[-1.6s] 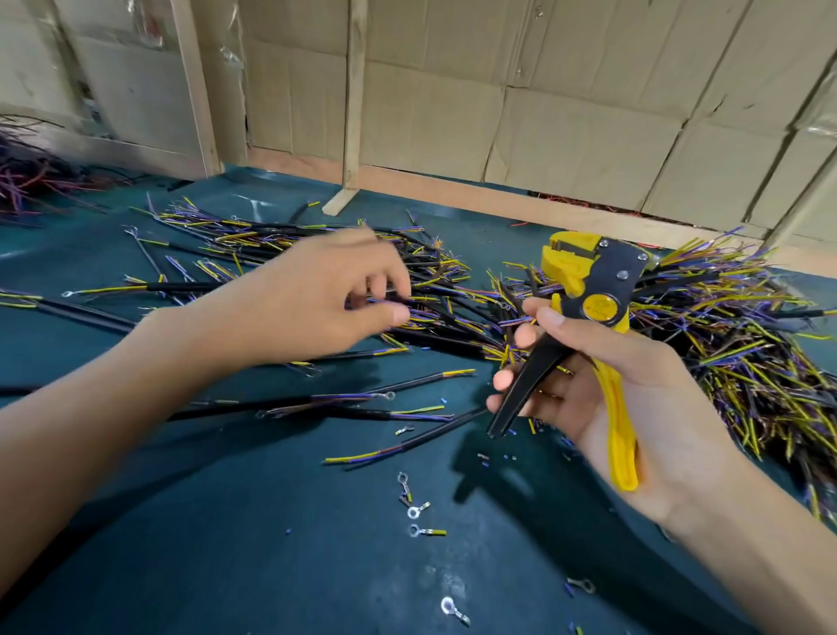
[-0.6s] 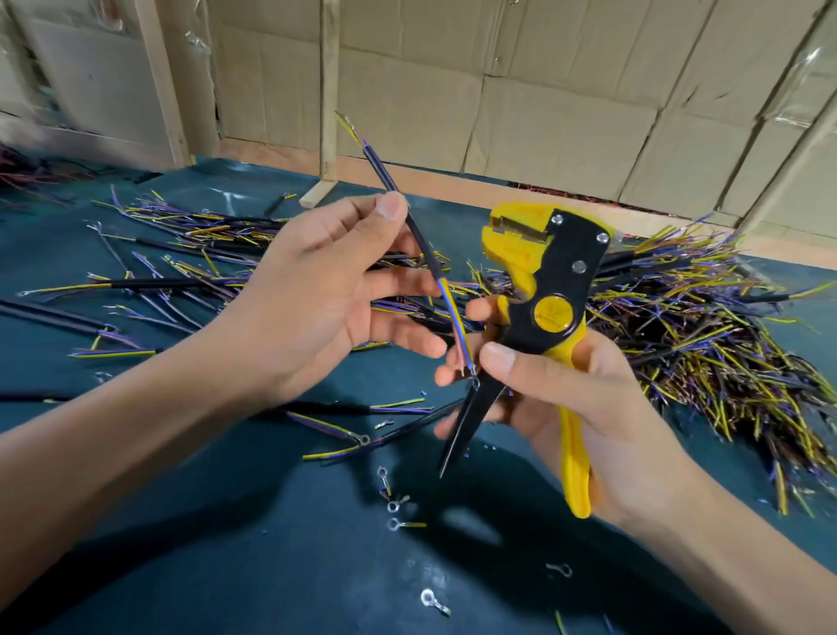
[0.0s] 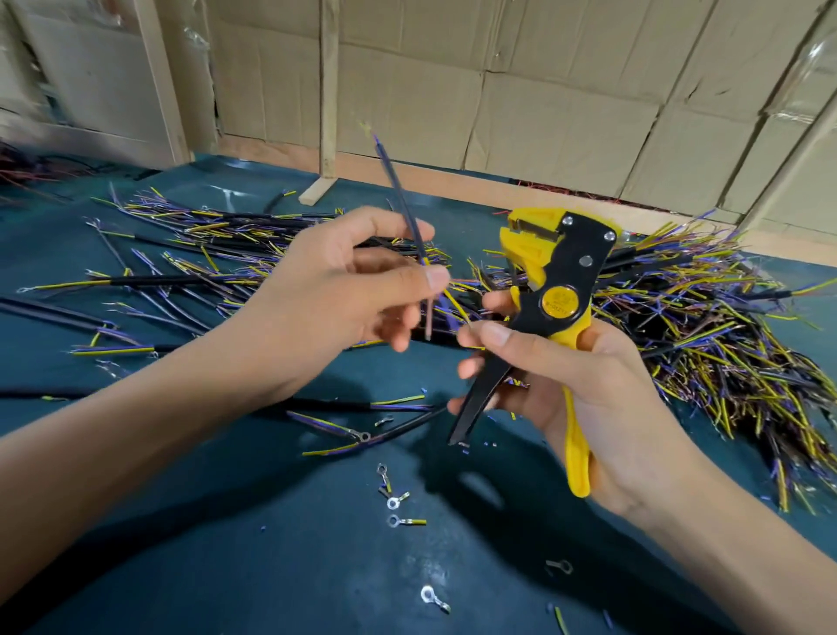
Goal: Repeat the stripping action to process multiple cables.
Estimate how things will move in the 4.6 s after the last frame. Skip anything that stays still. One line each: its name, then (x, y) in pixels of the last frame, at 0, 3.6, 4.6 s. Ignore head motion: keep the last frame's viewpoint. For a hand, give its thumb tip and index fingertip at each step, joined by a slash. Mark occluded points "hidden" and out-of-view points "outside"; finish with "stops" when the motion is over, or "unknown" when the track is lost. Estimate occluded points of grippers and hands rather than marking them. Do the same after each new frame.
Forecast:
yellow and black wire stripper: (560, 304) (499, 341) (564, 309)
short black three-core cable: (413, 229) (380, 278) (413, 247)
left hand: (439, 283)/(434, 250) (384, 224)/(375, 177) (446, 302)/(455, 233)
right hand: (484, 342)/(472, 312) (418, 405)/(417, 367) (473, 363)/(485, 331)

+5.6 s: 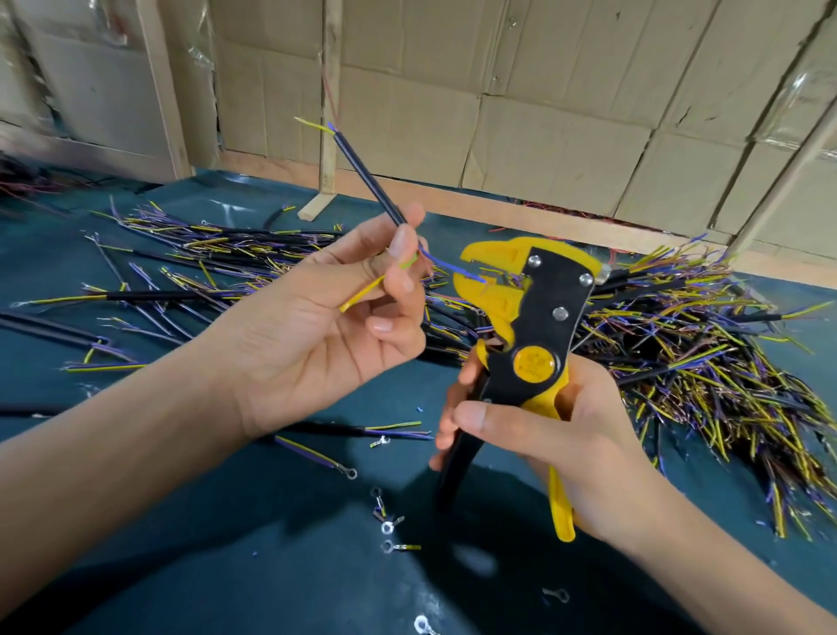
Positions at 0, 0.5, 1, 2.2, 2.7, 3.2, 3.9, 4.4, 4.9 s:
yellow and black wire stripper: (534, 364) (540, 375) (542, 357) hidden (538, 388) (547, 354) (754, 285) (599, 319) (597, 326)
short black three-core cable: (390, 209) (389, 207) (364, 215) (365, 227) (364, 250) (341, 238) hidden hidden hidden
short black three-core cable: (330, 429) (330, 429) (330, 429) (330, 429) (330, 429) (330, 429) (362, 435) (415, 372) (437, 369)
left hand: (417, 251)/(428, 214) (437, 270)/(446, 234) (426, 261)/(433, 242) (423, 275)/(433, 256) (425, 301)/(446, 280) (416, 263)/(427, 255) (401, 445)/(388, 435) (454, 360)/(451, 366) (469, 365)/(466, 386)
right hand: (458, 413)/(462, 396) (463, 425)/(469, 412) (479, 383)/(464, 375) unknown

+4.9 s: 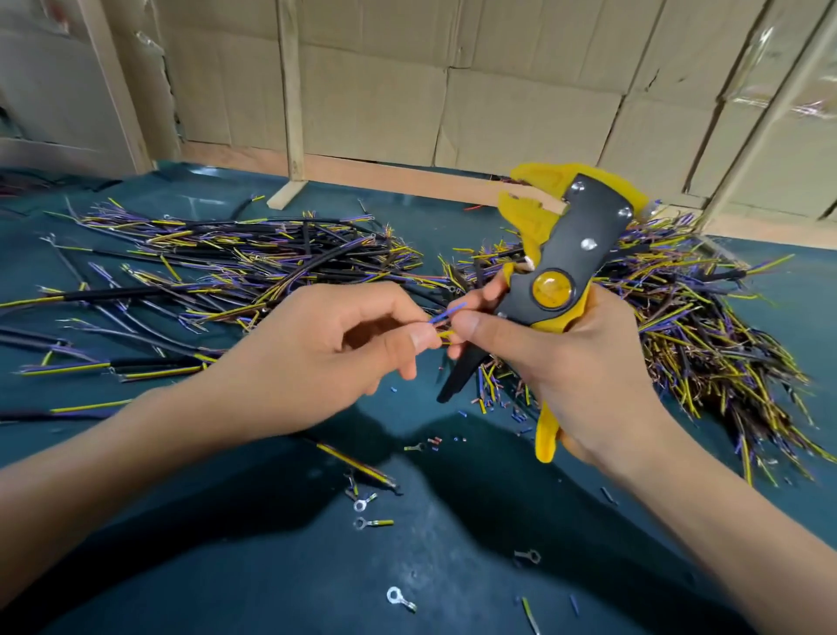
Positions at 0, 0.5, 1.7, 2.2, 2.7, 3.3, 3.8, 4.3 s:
yellow and black wire stripper: (552, 289) (530, 305) (512, 324) (513, 308) (514, 319) (518, 319) (508, 330) (508, 321)
short black three-core cable: (386, 340) (328, 259) (322, 272) (299, 252) (304, 251) (347, 270) (337, 269) (329, 263)
long black cable with ring terminal: (307, 439) (301, 396) (304, 396) (294, 411) (296, 422) stops
left hand: (428, 337)/(427, 359) (384, 247)/(397, 260) (381, 255)/(397, 236) (366, 235)/(380, 217) (373, 244)/(376, 217) (403, 255)/(407, 284) (383, 233)/(403, 224) (377, 241)/(412, 224)
right hand: (465, 327)/(482, 308) (458, 326)/(455, 326) (441, 367)/(447, 376) (471, 324)/(446, 338) (448, 358)/(433, 355) (461, 335)/(445, 350) (447, 348)/(444, 377) (447, 344)/(428, 358)

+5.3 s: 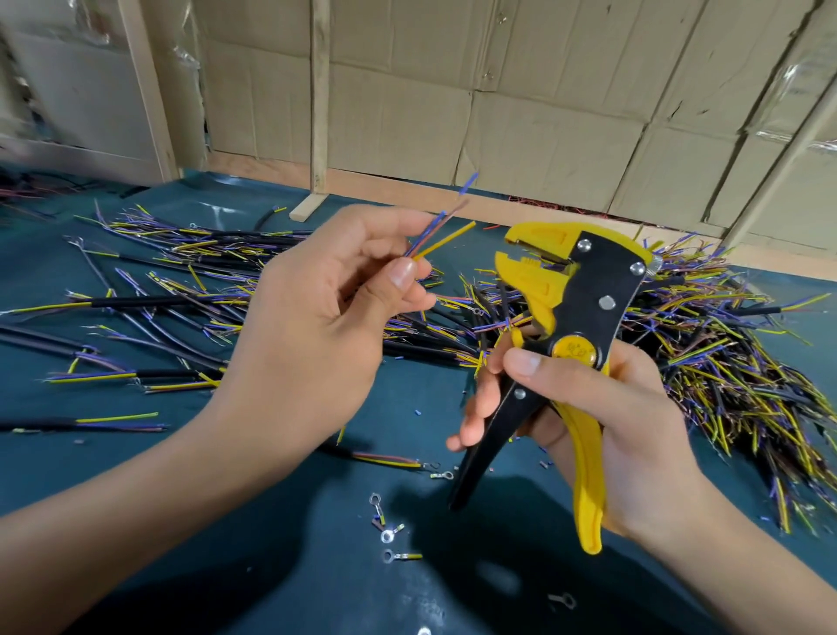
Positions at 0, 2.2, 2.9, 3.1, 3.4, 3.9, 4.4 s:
yellow and black wire stripper: (573, 354) (599, 341) (582, 340) stops
short black three-core cable: (379, 301) (428, 378) (442, 362) (439, 360) (452, 360) (444, 362) (423, 351)
left hand: (405, 262)/(434, 223) (480, 297)/(466, 349) (501, 297)/(474, 350) (487, 304)/(476, 349) (497, 315)/(488, 354) (496, 307)/(504, 356) (489, 334)/(454, 372)
right hand: (512, 364)/(492, 381) (514, 326)/(495, 352) (517, 345)/(479, 340) (528, 338)/(478, 342) (521, 368)/(467, 338) (523, 391)/(478, 357) (485, 402)/(480, 333)

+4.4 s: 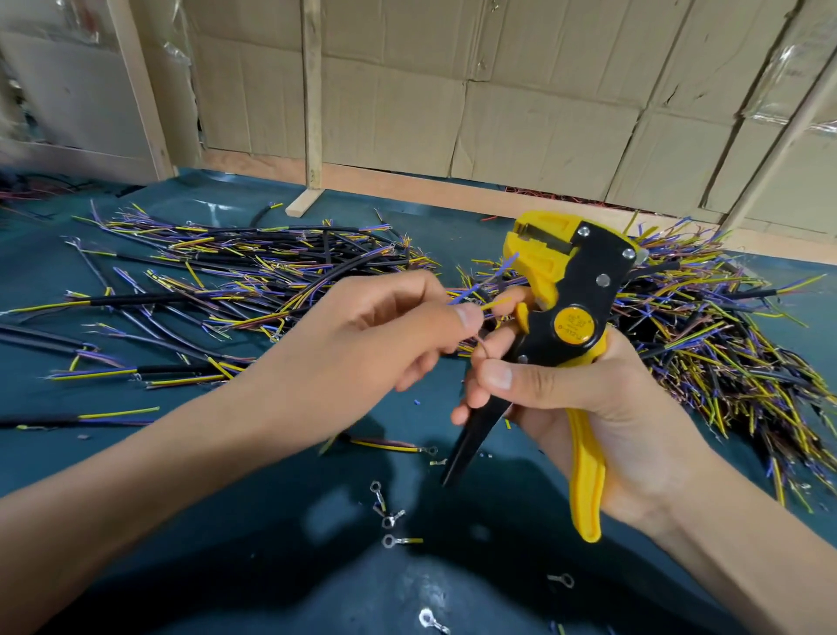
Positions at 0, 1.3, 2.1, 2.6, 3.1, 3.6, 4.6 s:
yellow and black wire stripper: (573, 327) (558, 367) (593, 327) (775, 269) (663, 306) (617, 313) (544, 358)
short black three-core cable: (418, 338) (394, 348) (418, 350) hidden hidden hidden hidden
short black three-core cable: hidden hidden hidden (350, 343) (376, 340) (425, 288) (408, 256)
left hand: (483, 319)/(450, 358) (434, 259)/(434, 308) (488, 339)/(498, 354) (371, 359)/(381, 321) (389, 340)/(391, 336) (395, 288)/(403, 275) (425, 275)/(426, 279)
right hand: (481, 386)/(476, 319) (485, 375)/(492, 398) (498, 331)/(499, 341) (728, 231)/(720, 228) (603, 276)/(592, 277) (528, 311)/(536, 294) (462, 370)/(459, 366)

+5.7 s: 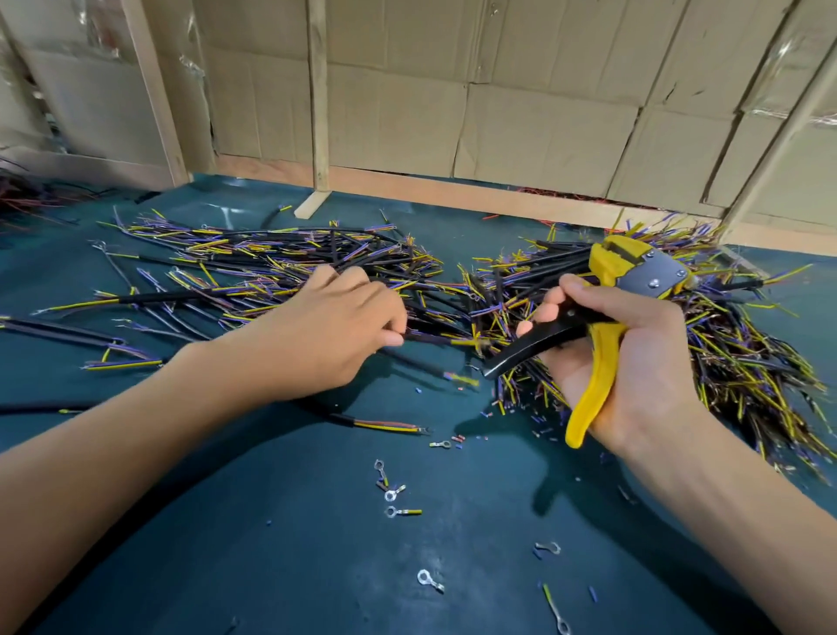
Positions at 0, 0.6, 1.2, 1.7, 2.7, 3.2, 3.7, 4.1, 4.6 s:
yellow and black wire stripper: (608, 312) (612, 304) (570, 317) (557, 327) (619, 294) (538, 336) (553, 326) stops
short black three-core cable: (399, 333) (433, 297) (406, 249) (365, 260) hidden hidden hidden hidden hidden
short black three-core cable: (405, 361) (405, 361) (405, 361) (405, 361) (383, 247) (376, 244) (353, 274) (353, 274) hidden
bunch of black cables: hidden hidden hidden hidden hidden hidden (267, 338) (280, 345) (303, 367)
left hand: (398, 330)/(393, 332) (398, 296)/(430, 281) (414, 266)/(443, 276) (365, 257)/(388, 259) (398, 251)/(416, 203) (386, 227)/(388, 230) (328, 317)/(349, 277) (382, 357)/(339, 296) (375, 348)/(345, 330)
right hand: (557, 285)/(559, 281) (547, 299)/(528, 290) (497, 317)/(498, 309) (497, 322)/(491, 316) (573, 268)/(564, 265) (466, 348)/(464, 338) (498, 315)/(494, 314) (498, 312)/(493, 310) (503, 311)/(497, 306)

